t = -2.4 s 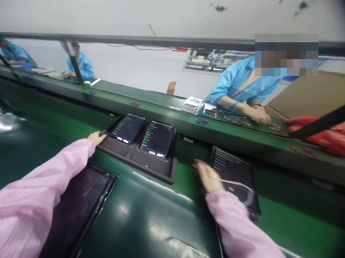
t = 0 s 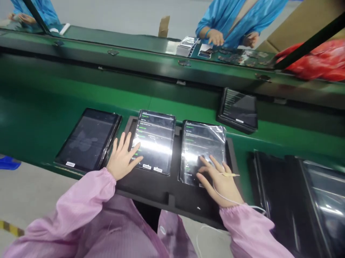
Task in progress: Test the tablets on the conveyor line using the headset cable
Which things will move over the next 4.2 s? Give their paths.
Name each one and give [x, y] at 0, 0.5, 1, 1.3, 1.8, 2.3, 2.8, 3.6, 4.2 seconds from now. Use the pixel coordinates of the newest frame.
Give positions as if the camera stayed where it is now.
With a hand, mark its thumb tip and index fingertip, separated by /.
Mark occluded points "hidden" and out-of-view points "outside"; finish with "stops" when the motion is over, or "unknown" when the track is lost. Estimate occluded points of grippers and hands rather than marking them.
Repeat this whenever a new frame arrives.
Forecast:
white headset cable with yellow plug: [245, 206] [254, 234] [239, 191] [256, 223] [250, 207] [241, 186] [241, 178] [241, 181] [236, 180]
left hand: [140, 156]/[140, 143] [133, 172]/[137, 164] [140, 150]/[142, 140] [132, 162]/[138, 152] [132, 162]/[137, 157] [139, 147]/[143, 140] [142, 137]/[144, 130] [140, 140]/[143, 131] [138, 143]/[142, 134]
right hand: [198, 175]/[199, 174] [202, 195]/[201, 195] [200, 166]/[199, 166] [204, 184]/[202, 185] [208, 178]/[203, 179] [209, 162]/[203, 164] [210, 155]/[204, 156] [209, 158]/[206, 161] [206, 157]/[205, 159]

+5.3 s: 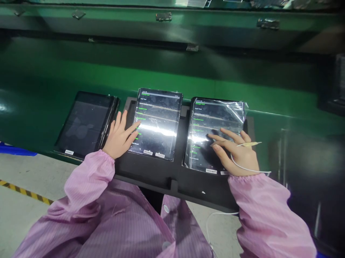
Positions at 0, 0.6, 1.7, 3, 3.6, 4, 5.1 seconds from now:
black foam tray with two tablets: [181, 146] [180, 145] [192, 74] [262, 84] stops
white headset cable with yellow plug: [251, 171] [296, 240] [196, 168] [187, 145] [206, 170] [226, 195] [219, 193]
black tablet with white label: [85, 125] [85, 125] [85, 125] [134, 144] [161, 150] [160, 150] [164, 153]
left hand: [136, 132]/[140, 122] [137, 181]/[146, 178] [114, 241]/[110, 230] [107, 132]/[113, 124] [144, 179]/[144, 140] [147, 151]/[138, 124] [152, 166]/[158, 151]
right hand: [213, 146]/[211, 148] [201, 203]/[201, 192] [199, 95]/[203, 95] [165, 123]/[161, 117] unknown

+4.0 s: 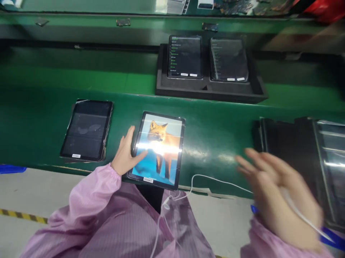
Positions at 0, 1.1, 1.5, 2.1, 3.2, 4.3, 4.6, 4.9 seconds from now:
white headset cable with yellow plug: [224, 182] [217, 182] [208, 180] [210, 184] [236, 166] [235, 169] [236, 169] [240, 169]
left hand: [146, 151]/[135, 126] [153, 166]/[157, 149] [138, 160]/[144, 146] [140, 155]/[146, 142] [142, 181]/[140, 162] [138, 190]/[142, 173] [139, 180]/[144, 162] [144, 154]/[146, 140]
right hand: [246, 169]/[242, 153] [233, 152]/[211, 159] [224, 155]/[213, 151] [217, 151]/[218, 152] [215, 150]/[211, 148] [212, 152]/[208, 149] [210, 152]/[208, 144] [211, 151]/[209, 146]

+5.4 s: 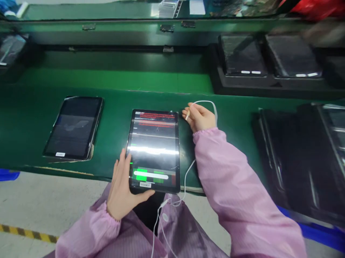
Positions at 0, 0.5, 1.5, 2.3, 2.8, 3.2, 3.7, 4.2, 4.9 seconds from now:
white headset cable with yellow plug: [190, 168] [187, 167] [186, 175] [185, 155] [189, 161] [192, 165] [196, 170] [187, 169] [187, 170]
left hand: [151, 185]/[130, 153] [152, 186]/[128, 155] [154, 188]/[129, 157] [147, 190]/[141, 166] [128, 167]/[123, 147] [131, 170]/[123, 148] [131, 171]/[126, 149] stops
right hand: [188, 104]/[189, 105] [177, 98]/[180, 101] [176, 105]/[176, 106] [180, 222]/[166, 212] unknown

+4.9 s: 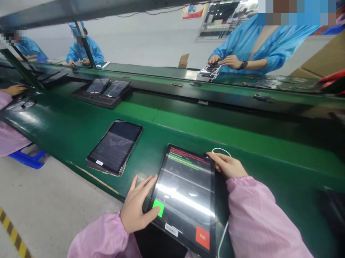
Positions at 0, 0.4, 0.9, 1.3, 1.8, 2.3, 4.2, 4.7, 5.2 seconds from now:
white headset cable with yellow plug: [224, 233] [224, 238] [223, 234] [227, 218] [233, 232] [271, 202] outside [271, 201] [280, 212]
black tablet with white label: [184, 197] [184, 197] [186, 190] [185, 191] [186, 189] [190, 187] [188, 188] stops
left hand: [157, 205]/[157, 177] [158, 204]/[159, 176] [175, 234]/[161, 175] [175, 234]/[160, 175] [175, 169]/[173, 154] [169, 170]/[170, 154] [168, 174]/[171, 159] [166, 181]/[176, 172] [166, 176]/[173, 165]
right hand: [208, 152]/[206, 157] [208, 153]/[209, 158] [209, 151]/[211, 158] [243, 137]/[242, 144] [281, 169]/[276, 172] [273, 198]/[245, 192] outside [267, 214]/[254, 215] [288, 223]/[258, 225]

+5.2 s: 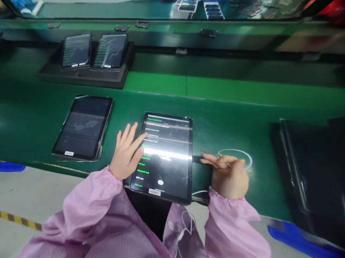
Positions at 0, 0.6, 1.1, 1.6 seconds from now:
white headset cable with yellow plug: [243, 153] [219, 160] [220, 165] [218, 211]
black tablet with white label: [163, 156] [164, 157] [164, 157] [171, 195]
left hand: [141, 151]/[148, 137] [136, 145]/[137, 131] [136, 144]/[140, 134] [143, 159]/[148, 154]
right hand: [248, 160]/[224, 167] [192, 158]/[193, 146] [193, 158]/[187, 146] [211, 185]/[197, 167]

